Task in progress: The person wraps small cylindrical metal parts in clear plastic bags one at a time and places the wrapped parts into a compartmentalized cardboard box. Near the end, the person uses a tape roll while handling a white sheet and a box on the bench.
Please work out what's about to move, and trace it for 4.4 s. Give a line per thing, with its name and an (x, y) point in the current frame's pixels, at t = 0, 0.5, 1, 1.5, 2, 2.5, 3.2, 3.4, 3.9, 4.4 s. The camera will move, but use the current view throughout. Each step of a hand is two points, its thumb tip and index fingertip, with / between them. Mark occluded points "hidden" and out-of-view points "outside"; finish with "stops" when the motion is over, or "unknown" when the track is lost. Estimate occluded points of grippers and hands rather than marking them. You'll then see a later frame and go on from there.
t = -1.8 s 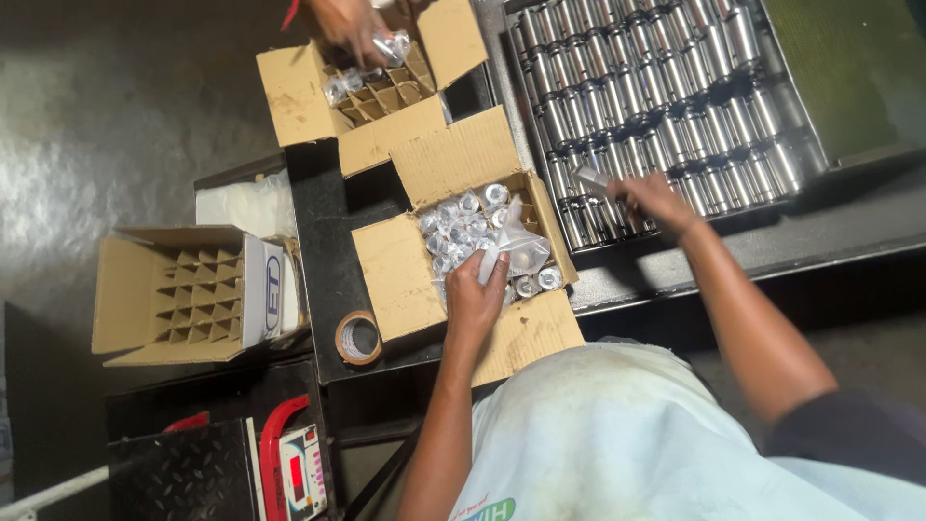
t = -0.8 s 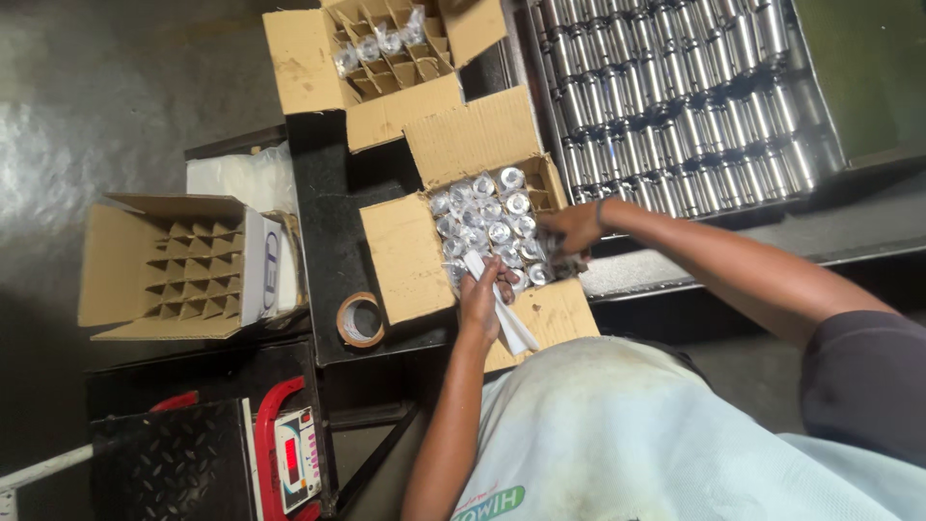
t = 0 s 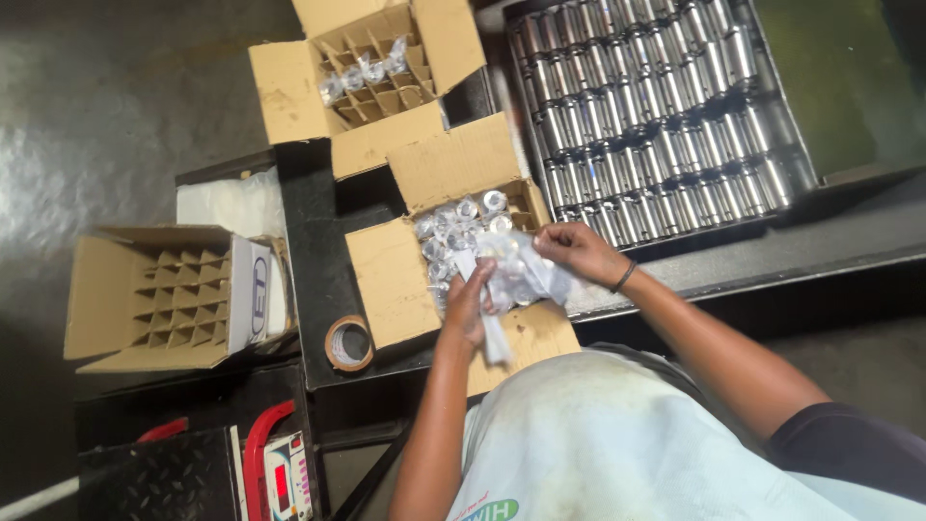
folded stack of plastic bags: (485, 311) (473, 270) (498, 270) (487, 323) (505, 321) (491, 308) (495, 279) (513, 270) (506, 322) (488, 333)
steel cylinder: hidden (664, 153) (556, 260) (544, 241) (535, 227) hidden hidden hidden (533, 251) (533, 251)
steel cylinder: (774, 182) (774, 182) (774, 182) (774, 182) (774, 182) (774, 182) (767, 184) (674, 209) (545, 308) (532, 213)
clear plastic bag: (524, 271) (515, 275) (520, 265) (530, 241) (535, 229) hidden hidden hidden (533, 251) (533, 251)
clear plastic bag: hidden hidden hidden hidden hidden (547, 281) (544, 264) (553, 256) (538, 300) (533, 214)
left hand: (495, 261)/(496, 262) (486, 266)/(480, 276) (514, 263)/(513, 266) (479, 271)/(493, 283) (503, 292)/(516, 287) (513, 260)/(517, 263) (520, 269)/(515, 281) (530, 261)/(525, 263) (492, 263)/(500, 277) (478, 285)/(484, 288)
right hand: (527, 252)/(531, 264) (624, 190)/(658, 161) (577, 267)/(575, 259) (542, 258)/(543, 237) (535, 246)/(529, 228) (555, 255)/(567, 248) (745, 200)/(780, 199) (689, 213)/(682, 227) (542, 282)/(529, 288) (524, 236)/(518, 216)

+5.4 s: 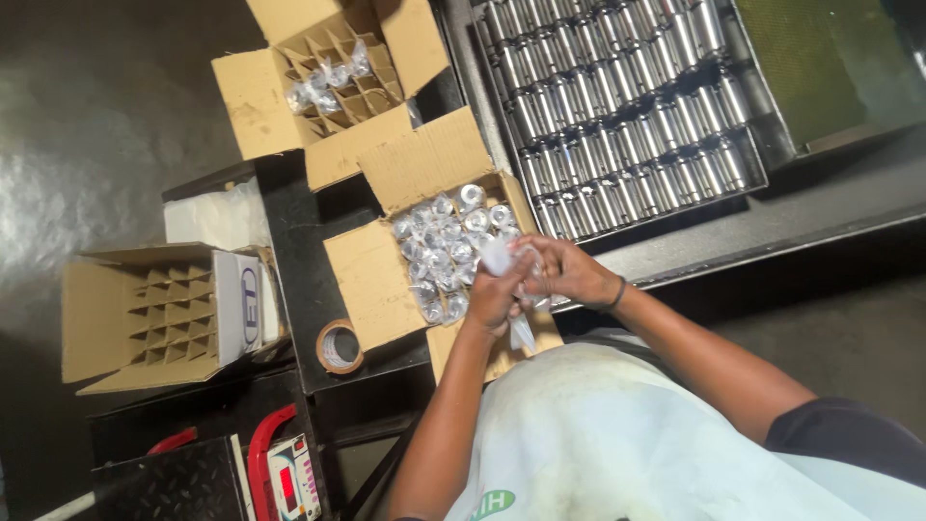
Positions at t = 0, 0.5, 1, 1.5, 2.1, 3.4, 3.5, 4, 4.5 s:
cardboard box of wrapped parts: (449, 253) (449, 253) (449, 253) (449, 253) (473, 246) (469, 317) (468, 316) (472, 314) (461, 305)
folded stack of plastic bags: (511, 300) (479, 261) (489, 284) (447, 329) (449, 331) (441, 328) (441, 326) (449, 321) (446, 363)
steel cylinder: hidden (657, 129) (517, 253) (555, 177) (520, 182) hidden hidden hidden hidden
clear plastic bag: (518, 263) (510, 241) (513, 260) (547, 160) (520, 182) hidden hidden hidden hidden
left hand: (530, 262)/(530, 270) (497, 258)/(489, 269) (503, 256)/(513, 261) (451, 290)/(462, 302) (467, 339)/(450, 318) (445, 327)/(430, 285) (453, 318)/(441, 280) (456, 311)/(439, 284) (500, 316)/(479, 293)
right hand: (525, 284)/(513, 244) (631, 144)/(652, 147) (522, 253)/(518, 228) (538, 193)/(553, 165) (617, 245)/(575, 265) (493, 350)/(482, 307) (502, 367)/(490, 313) (500, 354)/(499, 270) (384, 355)/(381, 329)

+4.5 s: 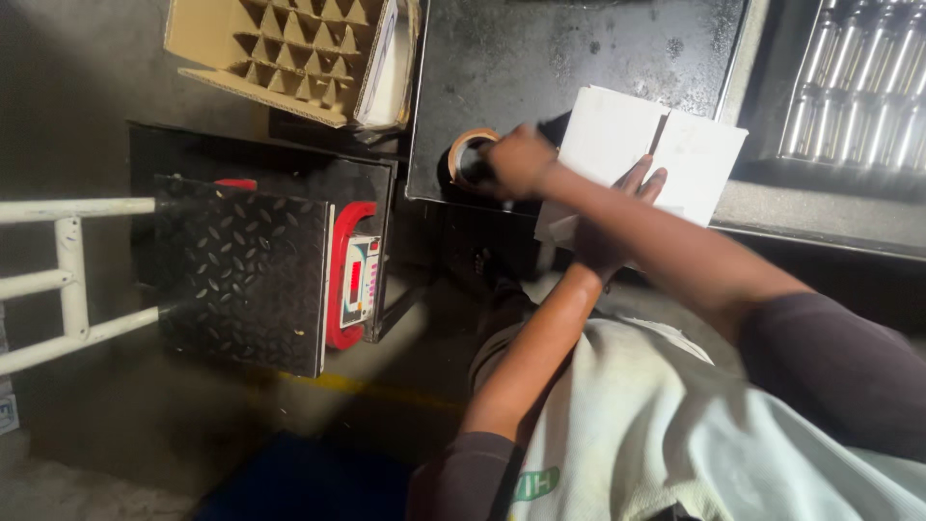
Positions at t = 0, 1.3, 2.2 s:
brown tape roll: (476, 159) (665, 159) (663, 157)
left hand: (661, 203)/(661, 167) (625, 208)/(640, 169) (630, 209)/(645, 165)
right hand: (493, 190)/(499, 161) (731, 155)/(733, 129) (672, 159)/(673, 135)

